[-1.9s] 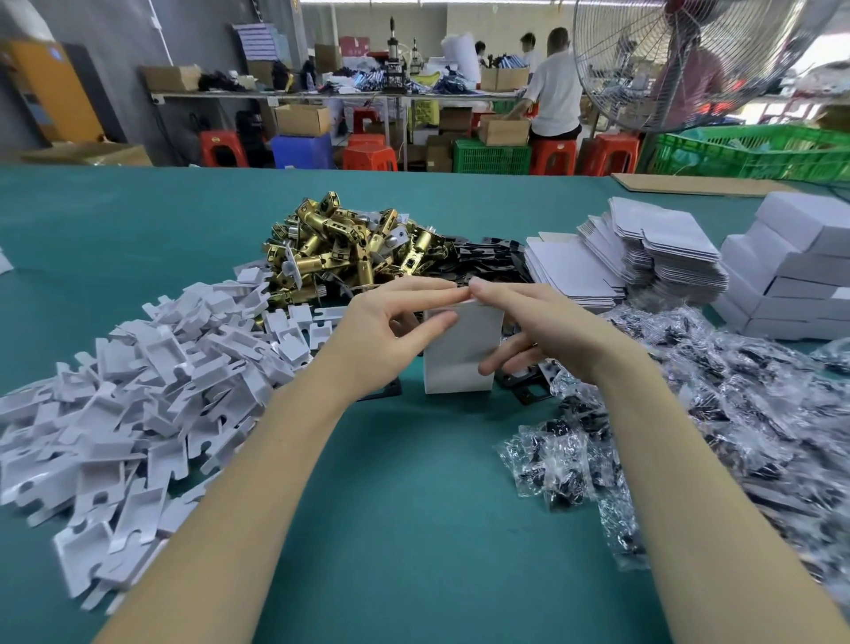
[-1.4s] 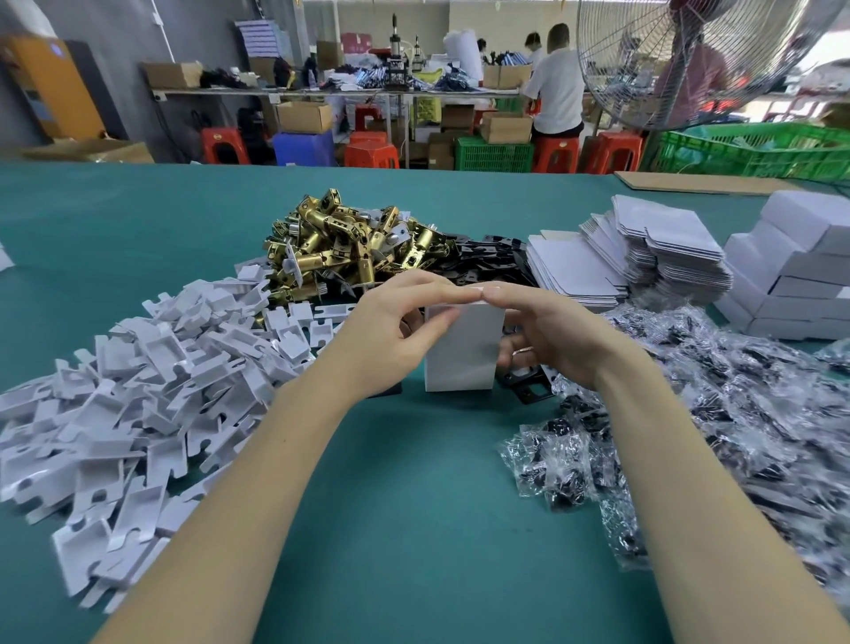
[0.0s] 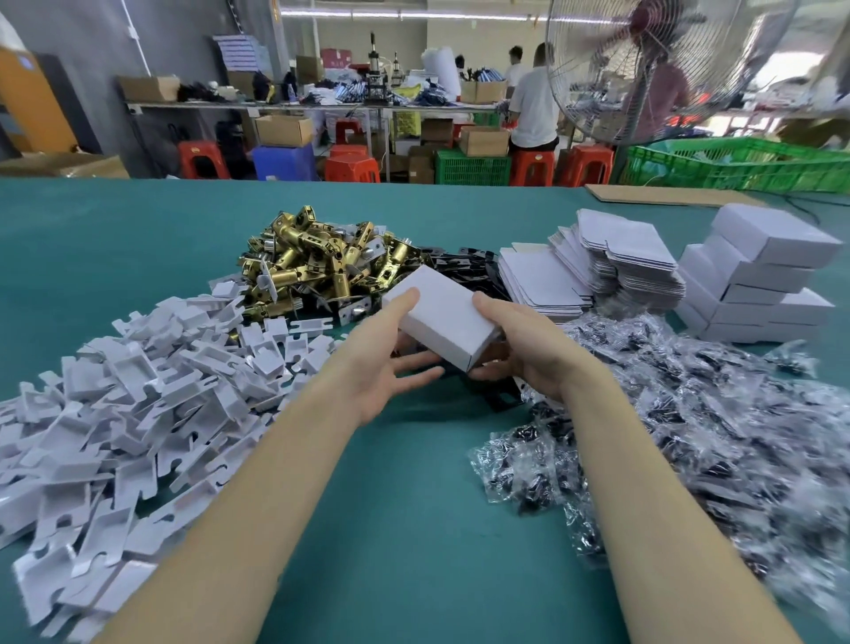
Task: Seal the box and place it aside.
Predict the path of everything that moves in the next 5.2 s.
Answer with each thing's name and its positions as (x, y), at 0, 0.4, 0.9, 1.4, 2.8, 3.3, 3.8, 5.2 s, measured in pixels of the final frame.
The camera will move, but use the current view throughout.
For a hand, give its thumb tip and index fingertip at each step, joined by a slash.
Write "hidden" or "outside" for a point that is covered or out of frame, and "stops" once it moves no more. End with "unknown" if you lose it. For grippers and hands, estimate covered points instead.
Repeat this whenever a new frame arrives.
white cardboard box: (442, 316) (468, 311) (511, 260) (706, 201) (812, 209) (829, 275) (828, 281) (819, 287)
left hand: (419, 295)/(422, 304) (448, 304)/(451, 307) (491, 315)/(488, 302) (495, 342)/(500, 342) (519, 351)/(521, 354) (522, 354)/(523, 359) (522, 355)/(527, 364) (526, 358)/(530, 369)
right hand: (468, 297)/(453, 317) (476, 341)/(488, 288) (516, 292)/(526, 270) (690, 235)/(714, 236) (784, 218)/(842, 215) (810, 279)/outside (839, 274)/(829, 278) (838, 292)/outside

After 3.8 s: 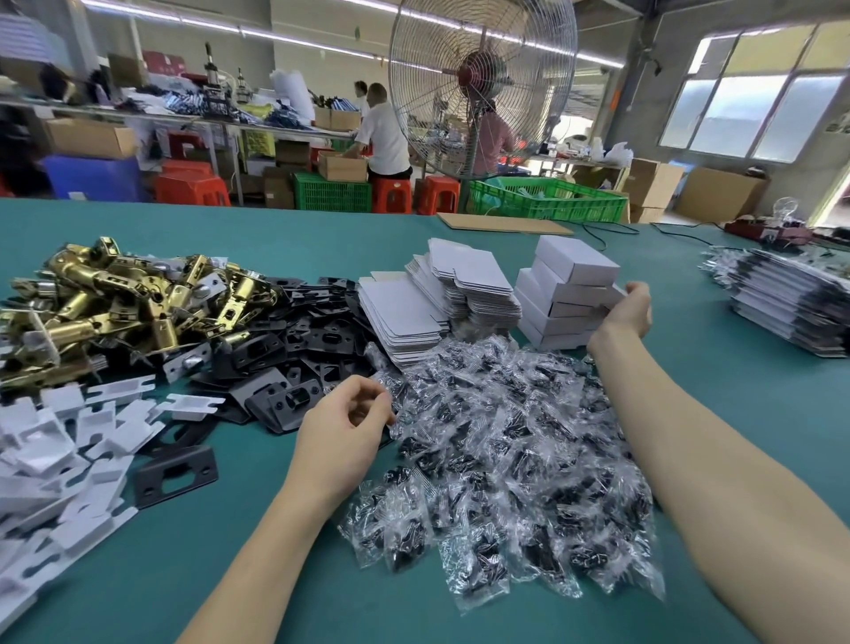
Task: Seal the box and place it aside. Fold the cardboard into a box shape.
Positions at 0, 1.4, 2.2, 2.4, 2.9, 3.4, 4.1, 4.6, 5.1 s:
white folding carton: (398, 304) (398, 304) (398, 304) (398, 304) (394, 308) (305, 313) (294, 348) (306, 311) (286, 363)
left hand: (387, 389)/(393, 398) (391, 391)/(396, 402) (322, 377)/(331, 378) (328, 375)/(335, 377) (335, 378)/(342, 380) (296, 326)/(346, 344) (300, 340)/(274, 313) (339, 340)/(309, 301) (330, 335)/(346, 308)
right hand: (622, 288)/(616, 291) (623, 302)/(638, 313) (335, 364)/(326, 366) (344, 364)/(333, 366) (381, 340)/(385, 319) (322, 324)/(320, 328) (339, 316)/(320, 304) (293, 309)/(311, 287) (294, 296)/(288, 310)

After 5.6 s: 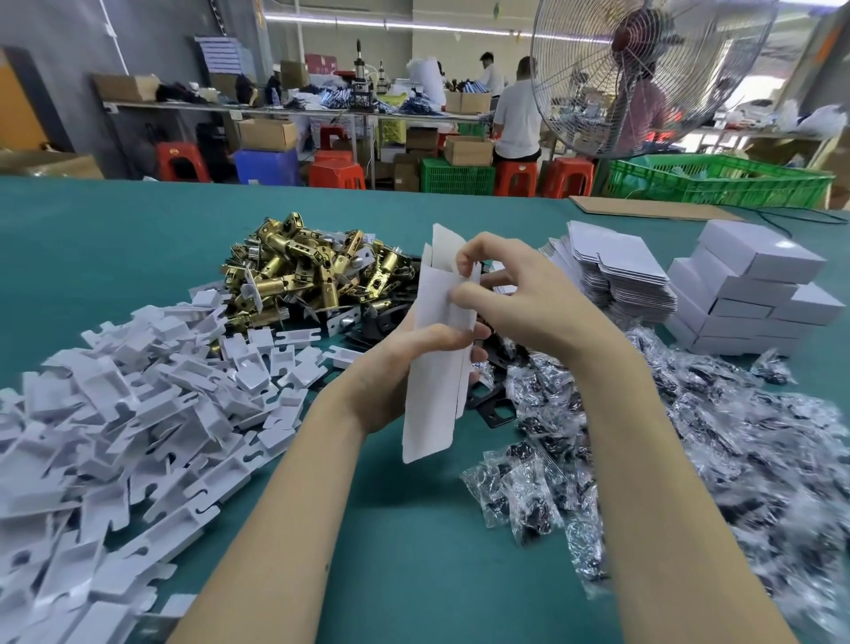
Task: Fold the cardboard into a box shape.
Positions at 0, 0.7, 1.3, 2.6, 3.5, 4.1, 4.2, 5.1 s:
white folding carton: (440, 341) (460, 325) (457, 323) (461, 339) (462, 356) (471, 361) (471, 362) (485, 367)
left hand: (473, 342)/(482, 318) (473, 320)/(468, 299) (447, 300)/(442, 280) (424, 281)/(409, 243) (433, 277)/(449, 271) (441, 291)/(464, 273) (439, 289)/(461, 274) (458, 323)/(468, 278)
right hand: (454, 289)/(459, 281) (466, 298)/(478, 261) (479, 272)/(480, 222) (477, 293)/(472, 283) (469, 306)/(473, 293) (471, 303)/(469, 270) (471, 303)/(467, 269) (484, 302)/(474, 275)

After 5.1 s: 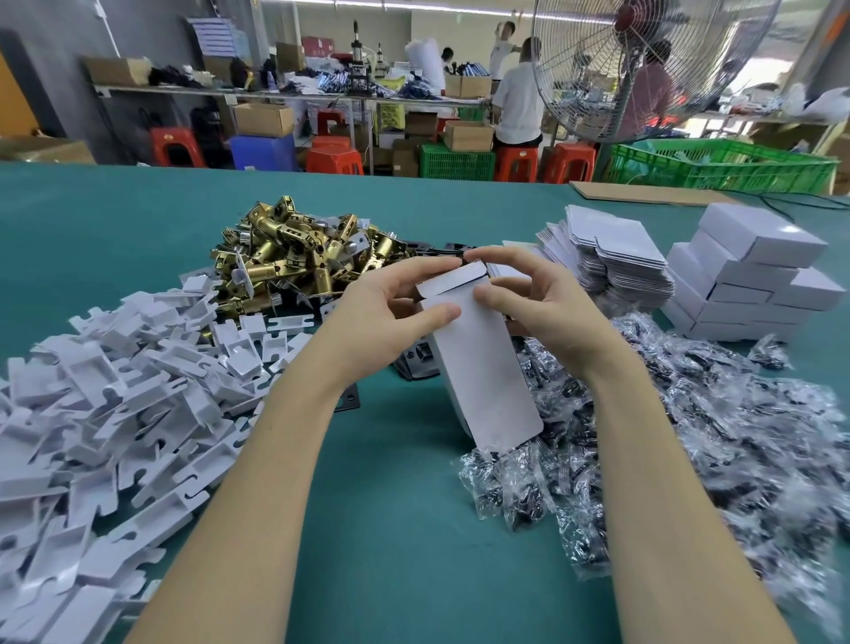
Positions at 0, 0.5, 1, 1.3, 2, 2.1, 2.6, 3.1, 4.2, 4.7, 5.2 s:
white folding carton: (478, 352) (464, 352) (475, 352) (481, 350) (474, 349) (466, 346) (452, 346) (454, 348) (432, 340) (426, 344) (435, 322)
left hand: (451, 307)/(461, 262) (429, 289)/(448, 274) (446, 299)/(457, 265) (450, 300)/(458, 264) (443, 284)/(438, 269) (439, 281)/(420, 269) (433, 283)/(428, 276) (441, 286)/(415, 276) (424, 266)/(424, 266) (419, 267)/(413, 260) (408, 295)/(421, 307)
right hand: (478, 286)/(468, 258) (467, 293)/(460, 263) (474, 290)/(464, 263) (481, 284)/(475, 268) (468, 274)/(460, 269) (467, 274)/(460, 265) (459, 277)/(452, 256) (460, 276)/(457, 264) (466, 266)/(441, 260) (445, 278)/(428, 270) (494, 271)/(474, 265)

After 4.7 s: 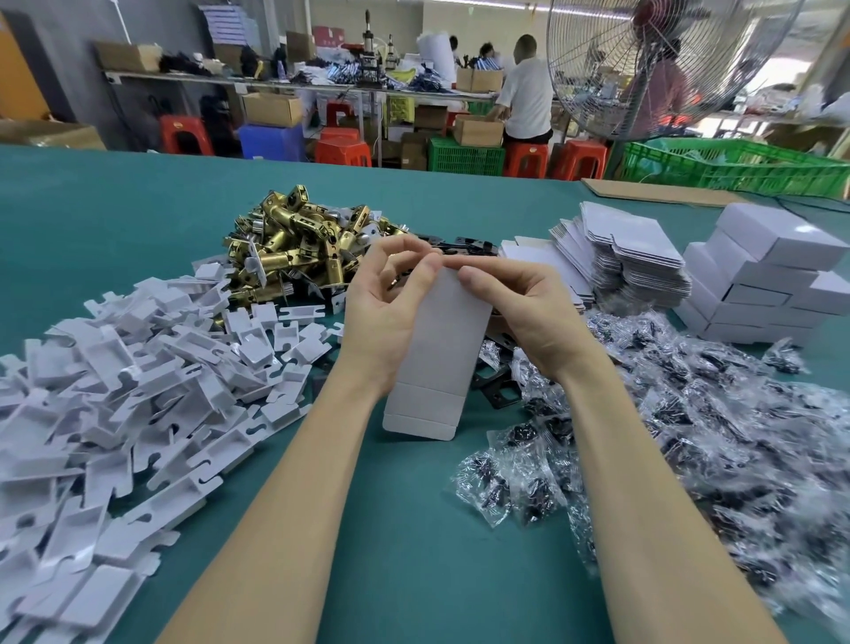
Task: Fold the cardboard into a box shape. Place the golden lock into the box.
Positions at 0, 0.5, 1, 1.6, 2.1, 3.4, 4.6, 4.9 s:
white folding carton: (441, 337) (449, 316) (438, 278) (424, 284) (442, 293) (408, 325) (429, 322) (428, 326)
golden lock latch: hidden hidden hidden hidden hidden (303, 197) (390, 209) (386, 229)
left hand: (436, 259)/(430, 252) (424, 288)/(434, 301) (473, 324)/(442, 265) (408, 269)/(411, 280) (389, 333)/(394, 307) (319, 218)/(316, 220) (342, 207)/(350, 213) (340, 214)/(352, 218)
right hand: (462, 271)/(445, 262) (509, 266)/(489, 259) (440, 323)/(411, 320) (438, 293)/(429, 293) (455, 299)/(450, 299) (426, 329)/(421, 329) (448, 332)/(442, 325) (449, 336)/(440, 324)

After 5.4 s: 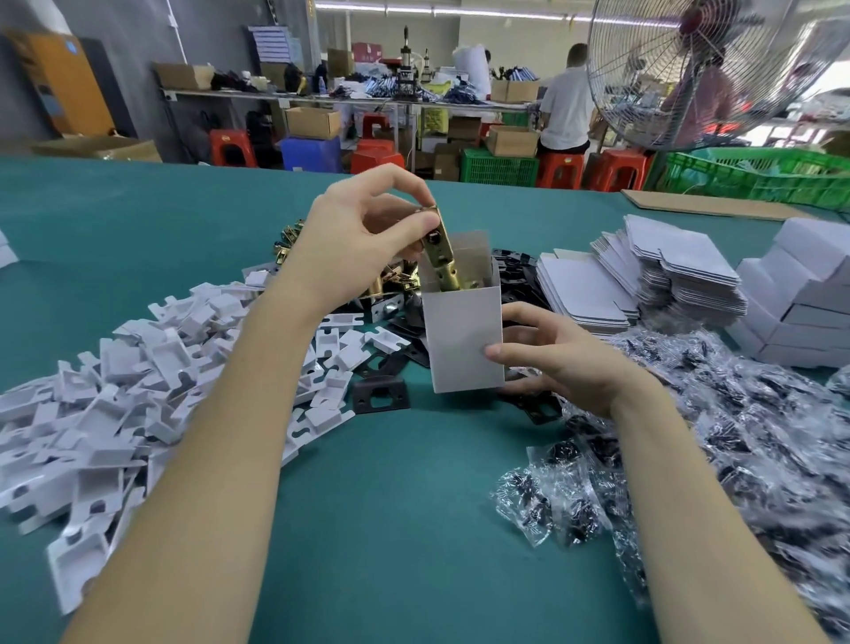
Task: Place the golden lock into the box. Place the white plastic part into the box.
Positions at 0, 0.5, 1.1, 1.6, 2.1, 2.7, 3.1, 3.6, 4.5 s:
white folding carton: (462, 328) (458, 334) (446, 343) (454, 347) (460, 348) (452, 334) (437, 302) (423, 282) (412, 268)
golden lock latch: (442, 255) (454, 281) hidden hidden hidden hidden hidden hidden hidden
left hand: (429, 217)/(425, 210) (461, 269)/(456, 258) (445, 291)/(446, 294) (458, 265)/(428, 245) (460, 408)/(467, 358) (463, 396)/(467, 358) (464, 365)/(461, 341) (462, 334)/(454, 316) (461, 312)/(445, 300)
right hand: (487, 350)/(478, 322) (478, 356)/(474, 328) (471, 364)/(465, 336) (476, 373)/(455, 333) (474, 389)/(454, 365) (481, 374)/(463, 351) (478, 361)/(465, 346) (481, 322)/(467, 320) (476, 300)/(461, 304)

